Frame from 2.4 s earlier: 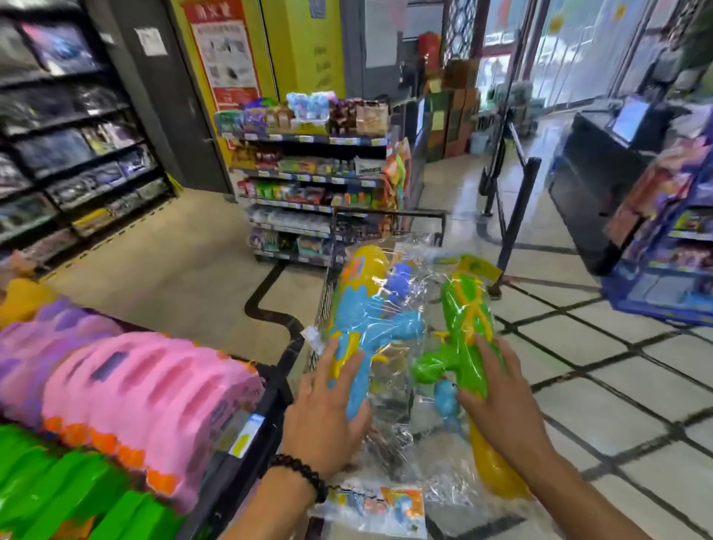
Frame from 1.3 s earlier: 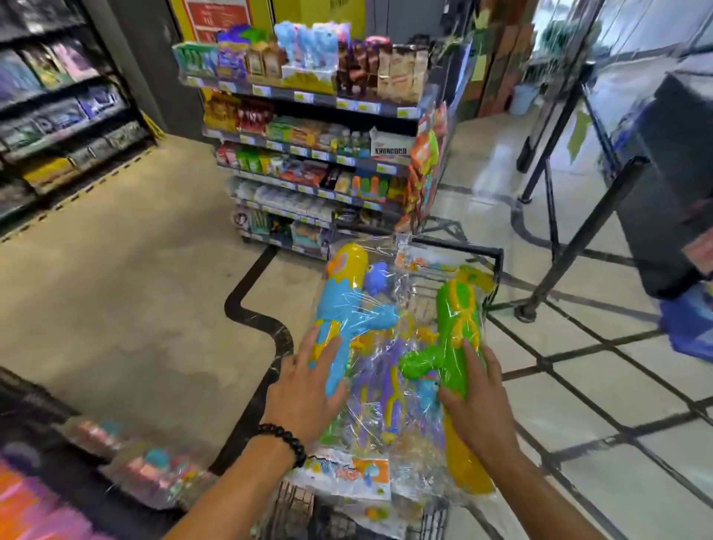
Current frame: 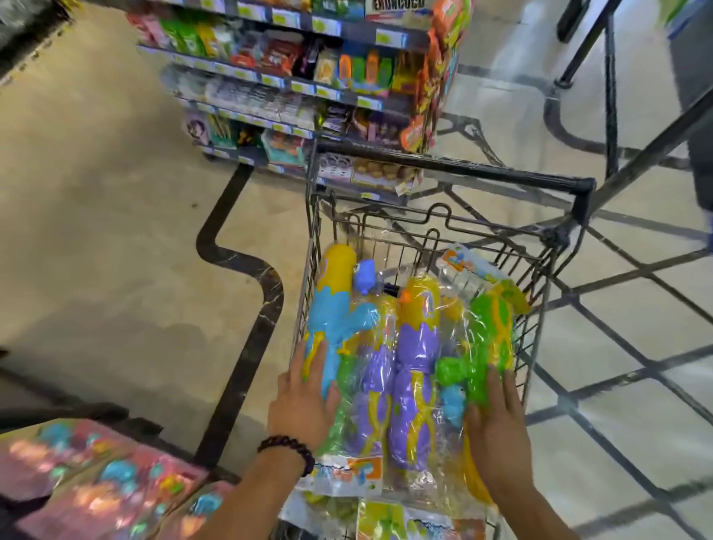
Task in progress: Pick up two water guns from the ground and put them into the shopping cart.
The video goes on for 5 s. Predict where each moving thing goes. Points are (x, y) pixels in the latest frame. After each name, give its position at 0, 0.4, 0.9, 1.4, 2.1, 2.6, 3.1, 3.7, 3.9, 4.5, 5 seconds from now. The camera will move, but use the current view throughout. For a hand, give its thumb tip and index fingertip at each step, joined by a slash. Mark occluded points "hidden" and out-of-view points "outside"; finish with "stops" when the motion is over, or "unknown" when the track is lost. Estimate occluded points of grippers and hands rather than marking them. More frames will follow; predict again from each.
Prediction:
left hand: (334, 387)/(321, 344) (333, 385)/(322, 341) (439, 430)/(454, 372) outside unknown
right hand: (474, 403)/(493, 367) (462, 404)/(472, 366) (512, 469)/(519, 420) unknown

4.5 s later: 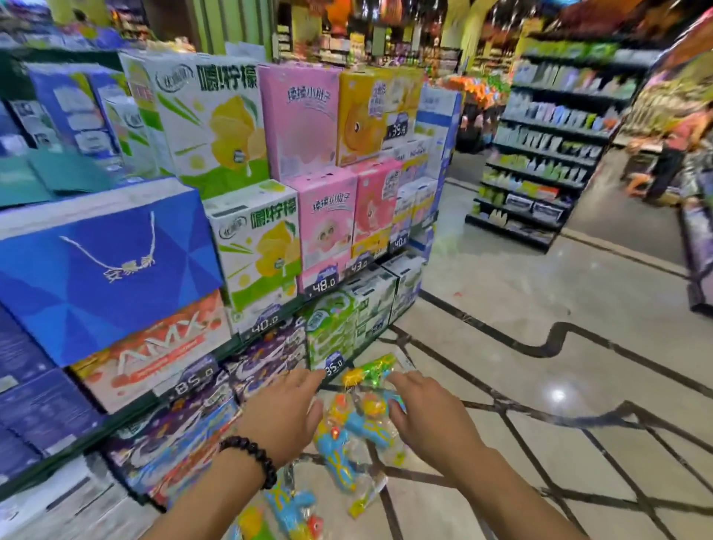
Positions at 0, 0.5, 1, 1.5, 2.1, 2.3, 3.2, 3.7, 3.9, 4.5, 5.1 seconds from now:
green and yellow water gun: (254, 528) (254, 528) (254, 528) (254, 528) (254, 528) (254, 528) (254, 528) (254, 528) outside outside outside
left hand: (320, 405)/(321, 379) (292, 355)/(284, 328) (237, 297)/(220, 276) (172, 282)/(152, 254) (163, 414)/(146, 389) (185, 460)/(171, 435) outside/(252, 525) outside/(259, 531) outside/(259, 531) outside/(261, 536) (270, 539)/(246, 526)
right hand: (389, 401)/(388, 385) (344, 334)/(332, 319) (292, 273)/(274, 261) (235, 263)/(222, 245) (231, 358)/(219, 340) (247, 393)/(235, 379) (293, 506)/(283, 490) (287, 525)/(281, 495) (283, 533)/(281, 493) (294, 536)/(286, 496) (288, 523)/(274, 495)

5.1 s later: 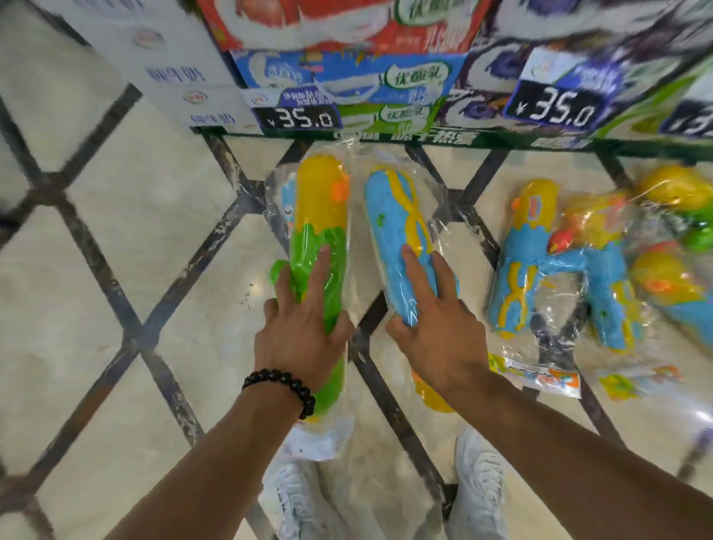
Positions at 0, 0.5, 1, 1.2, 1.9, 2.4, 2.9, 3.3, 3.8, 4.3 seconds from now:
blue and yellow water gun with red cap: (410, 284) (318, 223) hidden hidden hidden hidden hidden hidden hidden hidden

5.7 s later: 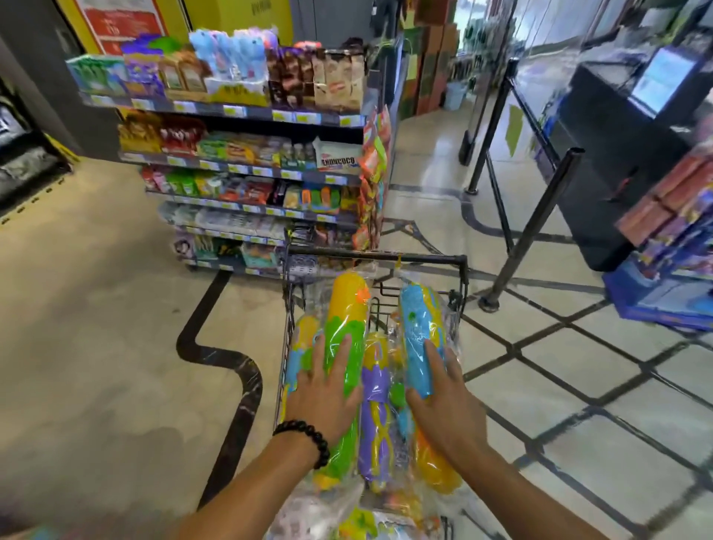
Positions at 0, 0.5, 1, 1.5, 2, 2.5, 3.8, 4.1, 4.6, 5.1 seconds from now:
green and yellow water gun: (342, 373) (361, 376) (366, 386) (367, 386) (367, 386) (367, 386) hidden hidden hidden hidden
blue and yellow water gun with red cap: (427, 384) (409, 399) (400, 412) (396, 410) (396, 410) (396, 410) hidden hidden hidden hidden
left hand: (362, 383)/(345, 334) (375, 386)/(362, 347) (377, 391)/(365, 358) (375, 375)/(368, 343) (397, 347)/(382, 324) (635, 503)/(614, 433) unknown
right hand: (409, 386)/(429, 338) (397, 384)/(411, 345) (383, 393)/(396, 360) (390, 377)/(400, 344) (410, 350)/(409, 318) (676, 525)/(682, 442) unknown

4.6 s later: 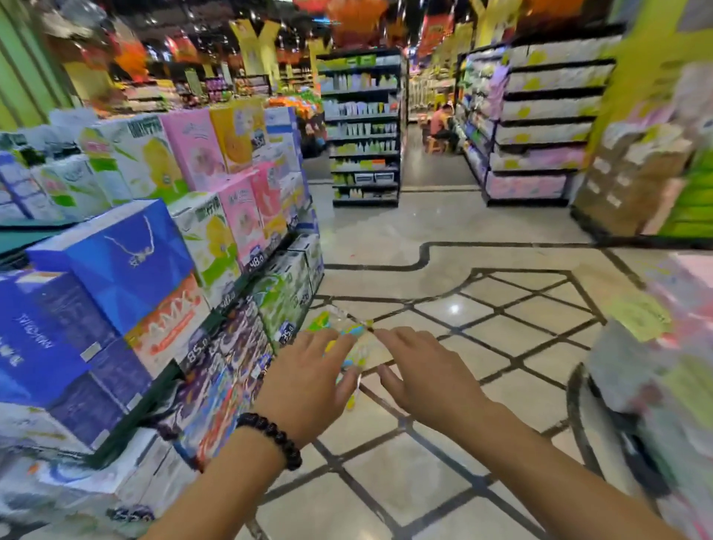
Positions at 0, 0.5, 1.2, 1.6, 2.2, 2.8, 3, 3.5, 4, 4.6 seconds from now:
left hand: (357, 365)/(351, 341) (380, 244)/(374, 232) (371, 191)/(367, 184) (339, 184)/(332, 178) (303, 196)/(288, 193) (309, 262)/(296, 264) (322, 300)/(310, 302) (334, 356)/(323, 357) (330, 379)/(316, 377) (329, 377)/(314, 375)
right hand: (378, 365)/(374, 329) (399, 249)/(395, 229) (380, 191)/(378, 181) (345, 186)/(342, 179) (308, 196)/(296, 191) (318, 251)/(308, 250) (329, 287)/(318, 285) (340, 343)/(331, 342) (341, 363)/(327, 357) (338, 360)/(325, 354)

